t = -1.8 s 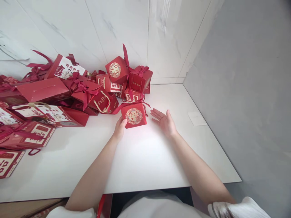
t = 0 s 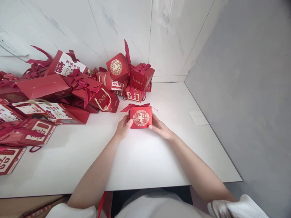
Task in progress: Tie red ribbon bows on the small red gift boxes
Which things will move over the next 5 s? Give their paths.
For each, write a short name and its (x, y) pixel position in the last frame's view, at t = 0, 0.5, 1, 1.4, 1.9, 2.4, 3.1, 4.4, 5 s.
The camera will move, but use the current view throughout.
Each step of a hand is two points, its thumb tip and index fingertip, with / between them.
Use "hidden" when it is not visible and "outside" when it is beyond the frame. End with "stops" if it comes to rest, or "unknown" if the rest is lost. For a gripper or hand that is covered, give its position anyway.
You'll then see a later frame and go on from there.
red gift box with ribbon bow and gold emblem: (140, 117) (141, 117) (140, 117) (140, 117) (146, 112) (144, 119) (140, 124) (144, 120) (143, 123)
left hand: (133, 118)/(133, 119) (133, 119)/(133, 120) (132, 120)/(134, 117) (130, 120)/(134, 114) (132, 117)/(133, 124) (119, 112)/(119, 117) (123, 112)/(123, 118) (115, 111)/(111, 118) (118, 113)/(114, 112)
right hand: (149, 125)/(146, 111) (148, 126)/(145, 112) (149, 125)/(149, 109) (148, 126)/(150, 109) (155, 119)/(152, 110) (153, 130)/(155, 107) (154, 118)/(153, 117) (176, 108)/(177, 106) (171, 110)/(171, 108)

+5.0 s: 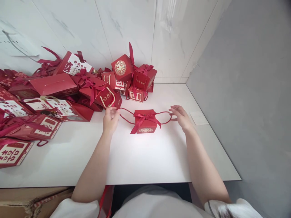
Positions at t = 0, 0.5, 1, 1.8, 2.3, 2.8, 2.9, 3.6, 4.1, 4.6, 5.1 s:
red gift box with ribbon bow and gold emblem: (145, 121) (144, 121) (143, 115) (143, 117) (146, 115) (149, 116) (148, 116) (149, 111) (142, 112) (142, 114) (144, 119)
left hand: (121, 111)/(118, 110) (143, 132)/(134, 107) (138, 118)/(138, 112) (130, 110)/(145, 119) (133, 112)/(143, 116) (141, 118)/(143, 114) (139, 117)/(142, 113) (142, 120)/(139, 109) (138, 115)/(143, 112) (142, 121)/(141, 111) (138, 125)/(137, 111)
right hand: (172, 109)/(172, 108) (152, 130)/(150, 109) (156, 115)/(152, 106) (154, 113)/(147, 117) (158, 111)/(152, 112) (159, 113)/(157, 108) (161, 112)/(157, 108) (154, 117)/(160, 103) (148, 124)/(150, 108) (152, 125)/(152, 114) (150, 134)/(155, 107)

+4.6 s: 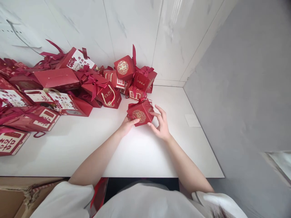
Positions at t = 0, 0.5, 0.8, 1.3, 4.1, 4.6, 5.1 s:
red gift box with ribbon bow and gold emblem: (140, 113) (141, 118) (138, 119) (144, 119) hidden hidden hidden
left hand: (139, 119)/(139, 110) (135, 122)/(136, 110) (125, 113)/(123, 105) (141, 128)/(141, 105) unknown
right hand: (148, 123)/(150, 113) (146, 132)/(153, 107) (163, 114)/(158, 106) (161, 111)/(156, 110) (155, 119)/(155, 119) (146, 108)/(151, 101) (143, 84)/(158, 70)

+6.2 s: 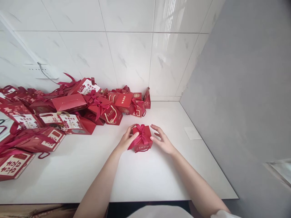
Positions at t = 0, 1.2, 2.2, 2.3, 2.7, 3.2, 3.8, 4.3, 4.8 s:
red gift box with ribbon bow and gold emblem: (141, 138) (141, 141) (142, 143) (144, 147) (146, 150) stops
left hand: (138, 131)/(137, 125) (135, 142)/(129, 149) (131, 129)/(129, 123) (128, 128)/(127, 122) (145, 142)/(146, 144) (147, 147)/(146, 148) (147, 147)/(146, 149) (145, 149)/(146, 149) (142, 140)/(142, 140)
right hand: (151, 136)/(151, 126) (148, 144)/(151, 146) (152, 145)/(156, 146) (152, 144)/(157, 145) (153, 143)/(155, 148) (152, 143)/(156, 148) (152, 143)/(157, 147) (151, 143)/(157, 148) (154, 141)/(159, 146)

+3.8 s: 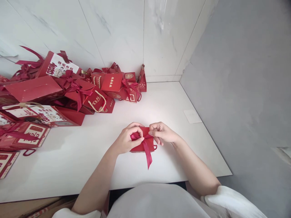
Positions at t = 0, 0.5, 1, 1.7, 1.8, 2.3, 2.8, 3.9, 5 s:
red gift box with ribbon bow and gold emblem: (142, 139) (142, 140) (143, 141) (143, 141) (143, 141) (144, 144) (143, 144) (142, 129) (140, 116)
left hand: (142, 138)/(142, 139) (140, 139)/(141, 139) (135, 131)/(136, 131) (139, 136)/(132, 145) (139, 135)/(131, 145) (143, 136)/(132, 146) (143, 137)/(129, 144) unknown
right hand: (148, 133)/(154, 137) (146, 134)/(154, 138) (150, 131)/(155, 135) (150, 133)/(155, 139) (150, 133)/(155, 139) (150, 135)/(156, 140) (151, 137)/(158, 142) (154, 136)/(145, 123) (150, 123)/(149, 110)

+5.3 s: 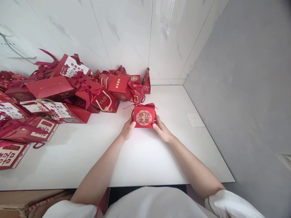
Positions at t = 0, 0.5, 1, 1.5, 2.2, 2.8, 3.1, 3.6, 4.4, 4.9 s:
right hand: (153, 124)/(152, 111) (153, 124)/(152, 111) (152, 123)/(152, 111) (152, 123)/(151, 112) (150, 129)/(150, 119) (158, 123)/(156, 128) (163, 118)/(164, 124) (176, 115)/(177, 121) (176, 110)/(175, 113) (172, 113)/(175, 104)

